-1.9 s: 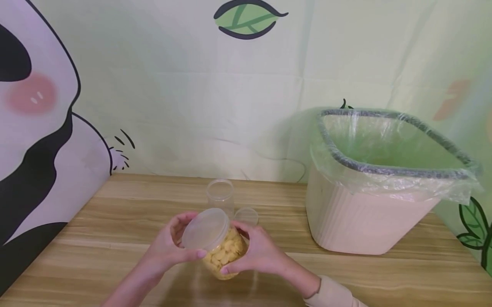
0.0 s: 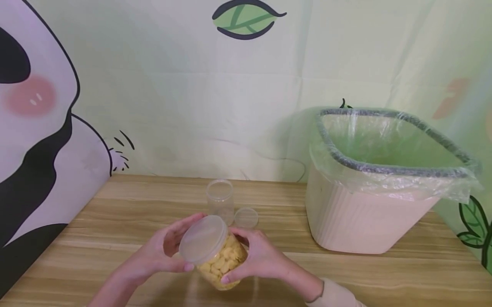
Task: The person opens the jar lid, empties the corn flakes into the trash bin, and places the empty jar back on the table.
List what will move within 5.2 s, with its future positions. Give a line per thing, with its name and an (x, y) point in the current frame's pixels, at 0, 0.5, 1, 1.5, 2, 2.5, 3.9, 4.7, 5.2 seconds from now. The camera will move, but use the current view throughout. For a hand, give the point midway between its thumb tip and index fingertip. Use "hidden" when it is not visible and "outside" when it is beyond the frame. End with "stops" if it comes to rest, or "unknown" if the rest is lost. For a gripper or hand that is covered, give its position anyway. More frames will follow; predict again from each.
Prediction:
large translucent round lid: (203, 239) (205, 234) (206, 232) (207, 232) (206, 236) (207, 233) (209, 230) (207, 235) (208, 230)

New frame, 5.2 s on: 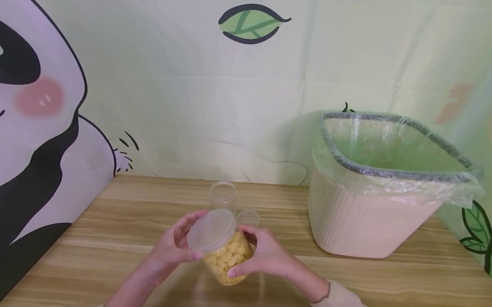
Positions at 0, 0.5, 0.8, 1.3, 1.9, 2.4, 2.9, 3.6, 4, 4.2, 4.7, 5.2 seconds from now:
clear plastic corn flake jar: (224, 252) (226, 249) (226, 250) (224, 254) (224, 254) (225, 250) (226, 249) (226, 248) (226, 248) (227, 248) (229, 246) (233, 246)
large translucent round lid: (211, 231) (212, 227) (213, 228) (211, 232) (211, 232) (212, 229) (212, 227) (213, 225) (210, 223) (208, 223) (203, 221) (199, 221)
left hand: (207, 225) (209, 224) (207, 222) (204, 225) (207, 225) (208, 224) (210, 222) (209, 220) (207, 219) (206, 219) (202, 217) (198, 217)
right hand: (226, 243) (227, 240) (227, 241) (227, 244) (227, 244) (227, 242) (228, 240) (228, 240) (228, 240) (229, 240) (231, 239) (236, 240)

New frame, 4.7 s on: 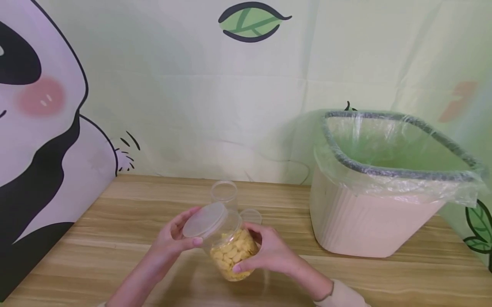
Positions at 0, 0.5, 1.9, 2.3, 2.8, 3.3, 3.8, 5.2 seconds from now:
clear plastic corn flake jar: (230, 246) (234, 245) (243, 239) (243, 238) (245, 238) (245, 238) (245, 238) (251, 239)
large translucent round lid: (204, 220) (200, 220) (197, 234) (200, 241) (203, 245) (204, 248) (206, 252) (207, 253)
yellow corn flakes: (234, 254) (238, 254) (248, 248) (248, 247) (249, 247) (250, 247) (250, 248) (256, 248)
left hand: (203, 217) (199, 217) (195, 228) (198, 233) (201, 236) (202, 239) stops
right hand: (233, 239) (237, 239) (247, 233) (248, 232) (249, 232) (249, 232) (249, 233) (255, 232)

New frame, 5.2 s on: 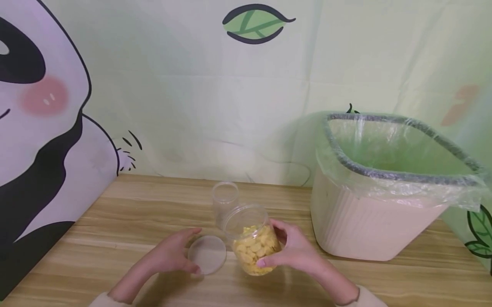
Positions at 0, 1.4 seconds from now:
clear plastic corn flake jar: (252, 240) (285, 249)
yellow corn flakes: (257, 249) (289, 258)
left hand: (202, 241) (216, 234)
right hand: (256, 233) (286, 242)

